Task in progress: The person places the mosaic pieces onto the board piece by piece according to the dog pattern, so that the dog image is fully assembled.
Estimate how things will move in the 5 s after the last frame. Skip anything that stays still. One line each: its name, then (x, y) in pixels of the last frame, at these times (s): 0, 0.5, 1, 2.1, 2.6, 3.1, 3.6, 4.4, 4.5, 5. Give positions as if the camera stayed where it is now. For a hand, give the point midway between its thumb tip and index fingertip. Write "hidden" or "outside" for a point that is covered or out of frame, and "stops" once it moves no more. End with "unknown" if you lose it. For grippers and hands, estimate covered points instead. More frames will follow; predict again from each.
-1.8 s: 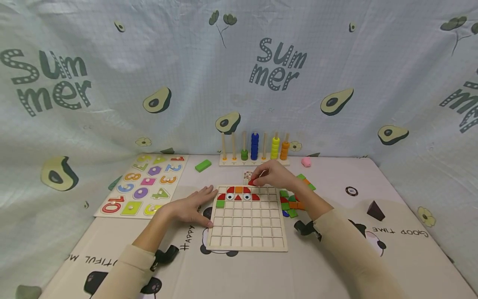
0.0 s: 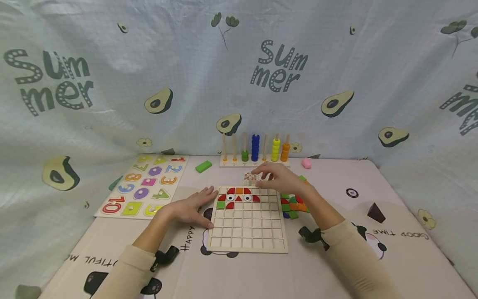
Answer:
red quarter-circle mosaic piece: (299, 197) (299, 197) (298, 196) (269, 188) (239, 203) (241, 204) (245, 205) stops
right hand: (249, 181) (288, 186) (292, 195) (264, 189) (239, 201) (239, 208) (241, 210) (243, 208) (242, 208) (251, 194)

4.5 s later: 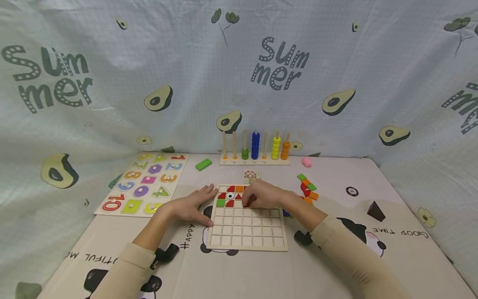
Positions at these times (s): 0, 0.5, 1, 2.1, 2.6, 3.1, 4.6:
green square mosaic piece: (301, 177) (301, 177) (301, 177) (303, 178) (271, 185) (257, 202) (256, 204)
right hand: (243, 206) (251, 192) (293, 173) (296, 176) (266, 184) (252, 201) (295, 182)

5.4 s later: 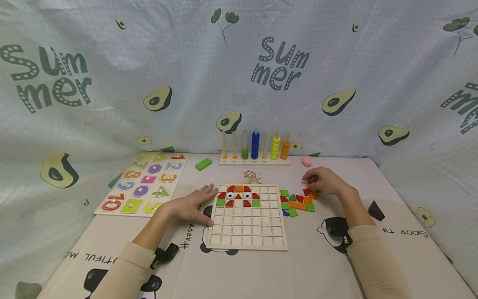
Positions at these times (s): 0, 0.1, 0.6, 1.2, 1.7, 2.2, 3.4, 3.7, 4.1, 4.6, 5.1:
red quarter-circle mosaic piece: (310, 181) (311, 182) (303, 178) (242, 189) (223, 207) (219, 209) stops
red quarter-circle mosaic piece: (307, 192) (307, 192) (307, 192) (307, 192) (307, 192) (307, 192) (307, 192) (307, 192) (306, 191) (293, 184) (241, 195)
right hand: (301, 185) (303, 185) (298, 181) (242, 189) (220, 208) (216, 212) (267, 185) (293, 188) (301, 192) (289, 184) (240, 197)

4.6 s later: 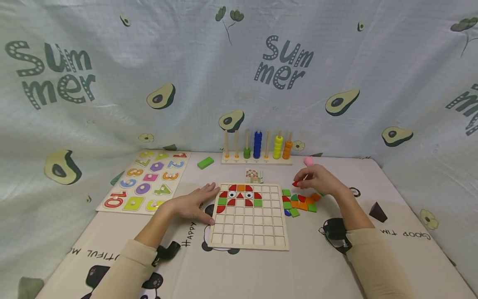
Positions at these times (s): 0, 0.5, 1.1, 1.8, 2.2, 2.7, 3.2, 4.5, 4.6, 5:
red quarter-circle mosaic piece: (295, 184) (244, 194) (231, 209) stops
orange square mosaic piece: (314, 183) (314, 183) (314, 183) (314, 183) (314, 183) (314, 183) (314, 184) (240, 210) stops
right hand: (292, 184) (242, 196) (227, 211) (227, 210) (237, 200) (297, 175) (310, 184) (237, 212) stops

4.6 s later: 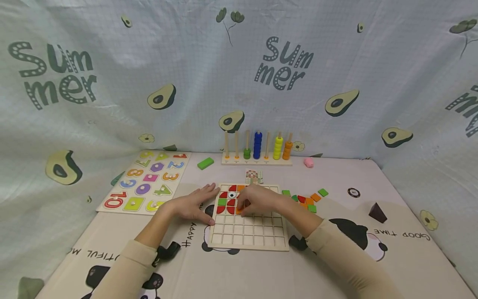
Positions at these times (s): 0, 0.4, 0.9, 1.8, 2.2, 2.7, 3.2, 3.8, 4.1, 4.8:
red quarter-circle mosaic piece: (302, 199) (302, 199) (301, 198) (300, 197) (299, 192) (278, 181) (248, 205) (248, 210) stops
right hand: (236, 213) (236, 213) (252, 195) (296, 198) (294, 193) (273, 183) (245, 203) (243, 211) (243, 211) (270, 181)

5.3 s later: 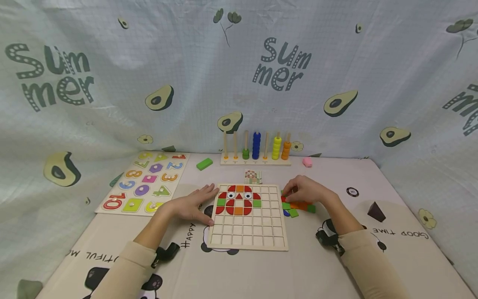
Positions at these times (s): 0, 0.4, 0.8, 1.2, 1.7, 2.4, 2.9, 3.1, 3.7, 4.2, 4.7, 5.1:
red quarter-circle mosaic piece: (284, 199) (284, 200) (285, 200) (280, 189) (259, 204) (257, 211) stops
green square mosaic piece: (322, 192) (322, 192) (322, 192) (322, 192) (322, 192) (322, 192) (322, 192) (322, 192) (322, 192) (322, 192) (320, 191) (298, 182)
right hand: (281, 197) (280, 201) (281, 201) (276, 189) (256, 206) (252, 215) (253, 214) (254, 213) (271, 192) (307, 185) (317, 192) (294, 186)

